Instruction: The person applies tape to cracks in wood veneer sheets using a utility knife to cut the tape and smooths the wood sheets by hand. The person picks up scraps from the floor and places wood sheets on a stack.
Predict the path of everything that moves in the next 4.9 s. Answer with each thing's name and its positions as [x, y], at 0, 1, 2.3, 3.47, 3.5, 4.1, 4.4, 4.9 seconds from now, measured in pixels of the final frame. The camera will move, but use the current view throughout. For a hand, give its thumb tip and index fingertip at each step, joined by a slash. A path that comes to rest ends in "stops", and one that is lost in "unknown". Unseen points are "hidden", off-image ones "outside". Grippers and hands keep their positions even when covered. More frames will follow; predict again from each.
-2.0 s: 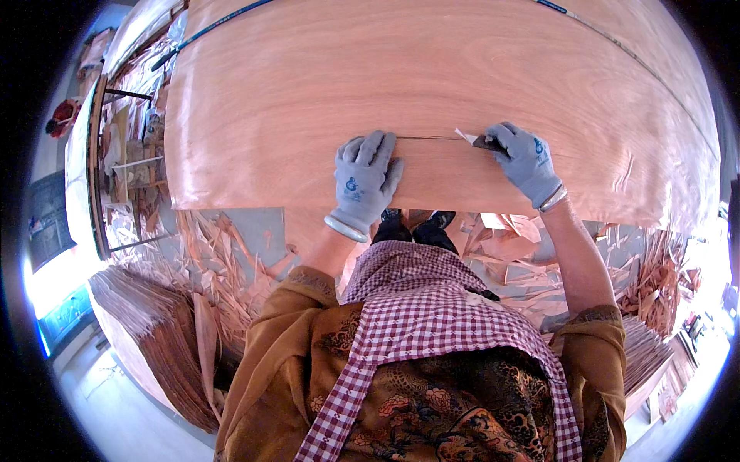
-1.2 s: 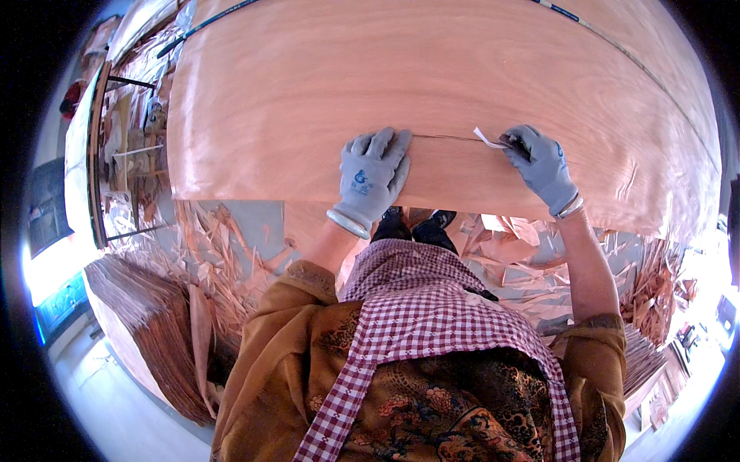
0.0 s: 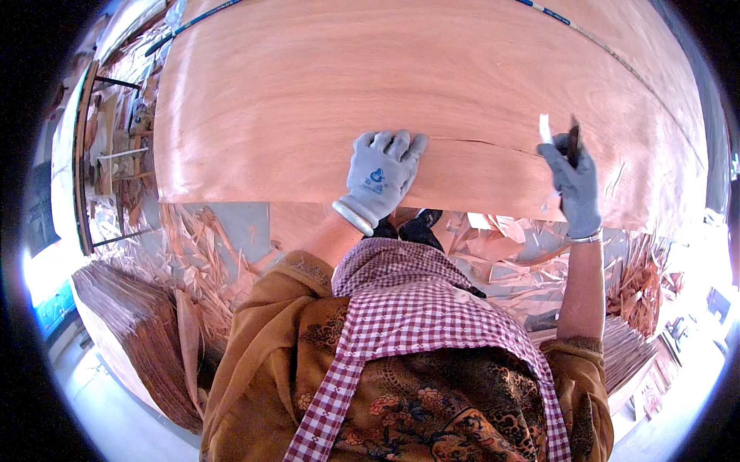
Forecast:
black utility knife: [573, 141] [455, 131] [500, 132] [472, 174] [476, 176] [542, 193] [589, 226] [623, 203]
large wood veneer sheet: [416, 72] [416, 72] [416, 72] [416, 72] [416, 72] [416, 72] [416, 72] [557, 44]
white tape strip: [545, 129] [439, 148] [477, 131] [455, 168] [455, 167] [506, 155] [483, 218] [483, 218]
left hand: [412, 164]/[422, 140] [418, 169]/[429, 140] [439, 169]/[445, 142] [453, 167]/[466, 142] [451, 166]/[464, 141] [503, 191]/[524, 175] [450, 201]/[466, 179] [447, 186]/[456, 162]
right hand: [547, 142]/[546, 149] [439, 146]/[447, 145] [489, 140]/[489, 143] [474, 180]/[481, 183] [472, 183]/[478, 186] [531, 205]/[539, 195] [578, 225]/[579, 215] [615, 194]/[610, 198]

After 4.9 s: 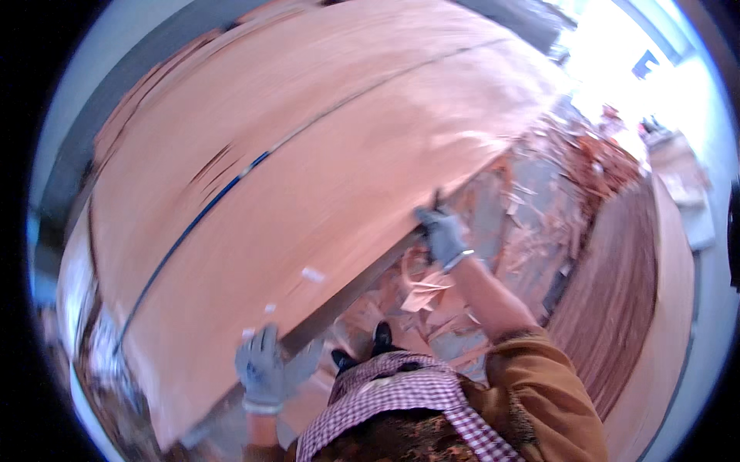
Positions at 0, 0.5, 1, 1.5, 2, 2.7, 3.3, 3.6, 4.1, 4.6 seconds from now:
black utility knife: [436, 206] [479, 285] [499, 300] [414, 222] [346, 290] [391, 396] [367, 404] [363, 410] [377, 461] [309, 416]
large wood veneer sheet: [289, 173] [279, 225] [298, 221] [269, 217] stops
long blue and silver pole: [246, 171] [246, 171] [246, 171] [284, 216] [214, 178] stops
pink veneer patch piece: hidden hidden hidden hidden [357, 408] [357, 408] [360, 414] [370, 428] outside outside
left hand: [283, 347]/[274, 331] [343, 393]/[340, 376] [308, 385]/[304, 375] [204, 289]/[198, 280] [192, 388]/[184, 382] [464, 396]/[453, 401] [466, 387]/[462, 401] [461, 385]/[457, 400] [386, 458]/[381, 457] outside
right hand: [420, 211]/[423, 217] [467, 272]/[471, 270] [486, 294]/[484, 291] [405, 233]/[400, 234] [353, 306]/[348, 309] [401, 400]/[406, 398] [363, 411]/[364, 410] [363, 417]/[362, 417] [383, 460]/outside [327, 428]/[309, 425]

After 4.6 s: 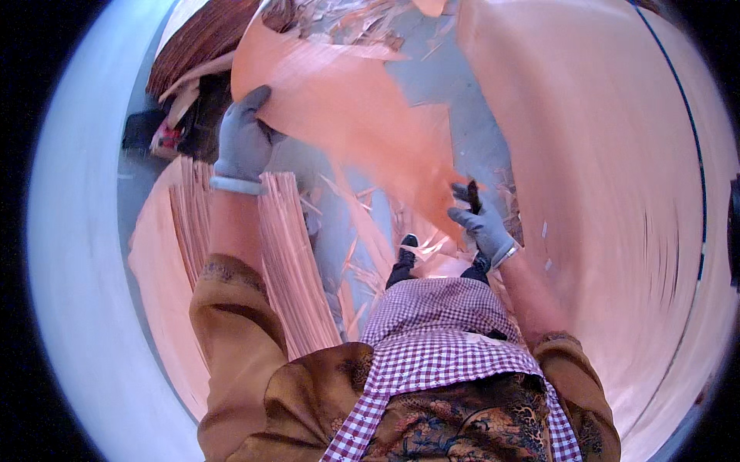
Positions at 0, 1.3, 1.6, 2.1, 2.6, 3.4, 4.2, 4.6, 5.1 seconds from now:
black utility knife: [474, 198] [656, 375] [637, 348] [632, 356] [630, 352] [653, 198] [640, 163] [629, 201] [634, 224]
pink veneer patch piece: [358, 121] [653, 240] [644, 242] [647, 231] [645, 240] [638, 213] [636, 209] [634, 213] [642, 219]
left hand: [257, 92]/[272, 79] [637, 178]/[635, 181] [620, 127]/[613, 122] [627, 121]/[625, 113] [623, 125]/[617, 115] [631, 160]/[639, 139] stops
right hand: [451, 213]/[457, 185] [651, 375]/[651, 378] [626, 350]/[643, 339] [629, 353]/[636, 348] [620, 351]/[633, 345] [651, 215]/[646, 225] [640, 181]/[637, 185] [624, 229]/[624, 234] [635, 244]/[636, 248]

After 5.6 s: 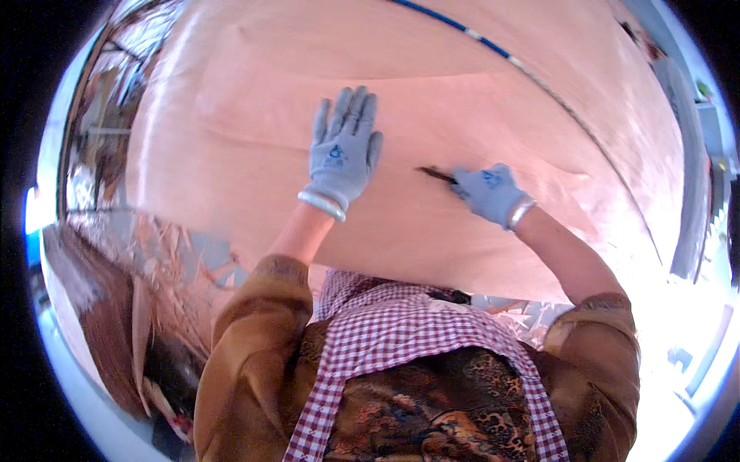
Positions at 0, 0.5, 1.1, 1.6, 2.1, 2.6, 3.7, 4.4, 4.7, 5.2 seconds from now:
black utility knife: [438, 174] [501, 187] [523, 115] [314, 93] [425, 83] [423, 81] [508, 135] [541, 195] [548, 202] [558, 162]
pink veneer patch piece: [393, 121] [428, 134] [400, 124] [373, 125] [375, 121] [379, 129] [415, 133] [427, 137] stops
left hand: [378, 133]/[372, 98] [450, 153]/[457, 126] [455, 157]/[460, 127] [458, 157]/[457, 132] [456, 156]/[459, 127] [452, 156]/[456, 127] [451, 152]/[455, 111] stops
right hand: [460, 191]/[463, 186] [525, 195]/[522, 192] [532, 132]/[535, 136] [332, 92]/[342, 88] [445, 90]/[456, 90] [451, 87]/[449, 84] [517, 150]/[526, 155] [545, 211]/[552, 215] [554, 216]/[559, 221] [554, 166]/[557, 154]

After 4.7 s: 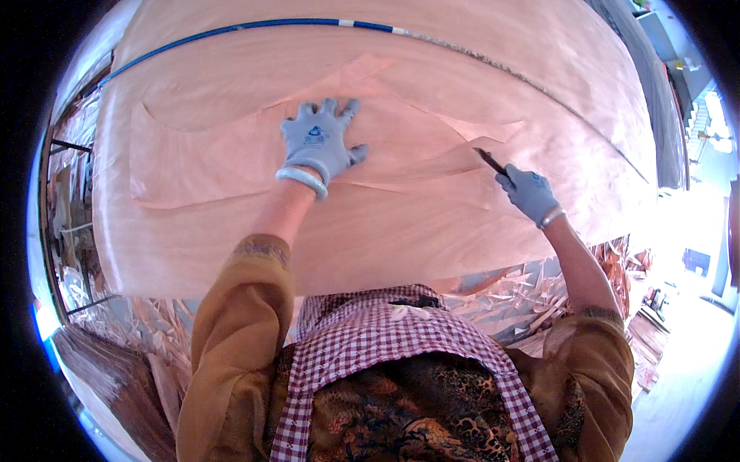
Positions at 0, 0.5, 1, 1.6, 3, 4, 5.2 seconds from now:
black utility knife: [493, 163] [489, 118] [391, 151] [402, 129] [191, 161] hidden [129, 221]
pink veneer patch piece: [335, 141] [338, 139] [318, 143] [308, 143] stops
thin jagged veneer offcut: [368, 69] [378, 73] [294, 351] hidden hidden hidden hidden
thin jagged veneer offcut: [462, 189] [462, 189] [413, 184] [256, 237] hidden hidden hidden
left hand: [361, 148]/[353, 102] [363, 149]/[356, 104] [368, 151]/[357, 108] [182, 196]/[181, 182] [232, 392]/[230, 385] unknown
right hand: [503, 175]/[512, 179] [485, 124]/[484, 109] [386, 165]/[389, 160] [398, 148]/[405, 145] [190, 175]/[207, 173] [213, 152]/[229, 149] [126, 231]/[129, 227]

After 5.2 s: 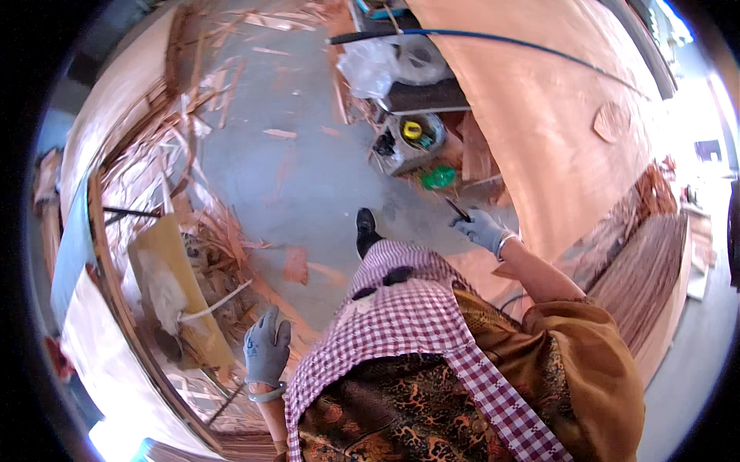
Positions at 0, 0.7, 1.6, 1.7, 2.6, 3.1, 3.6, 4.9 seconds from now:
black utility knife: [460, 211] [516, 190] [559, 342] [567, 333] [643, 209] [646, 126] [630, 119] [599, 117]
white tape strip: hidden hidden [553, 339] [562, 329] [639, 206] [642, 128] [627, 123] [598, 130]
left hand: [284, 324]/[275, 309] [280, 229]/[287, 210] [559, 326]/[555, 327] [568, 317]/[563, 316] [635, 196]/[631, 197] [632, 130]/[632, 127] [623, 129]/[624, 119] [585, 143]/[583, 129]
right hand: [458, 225]/[456, 222] [492, 192]/[490, 184] [552, 348]/[549, 342] [562, 339]/[560, 335] [644, 215]/[644, 213] [644, 132]/[642, 131] [629, 126]/[627, 125] [601, 129]/[595, 127]

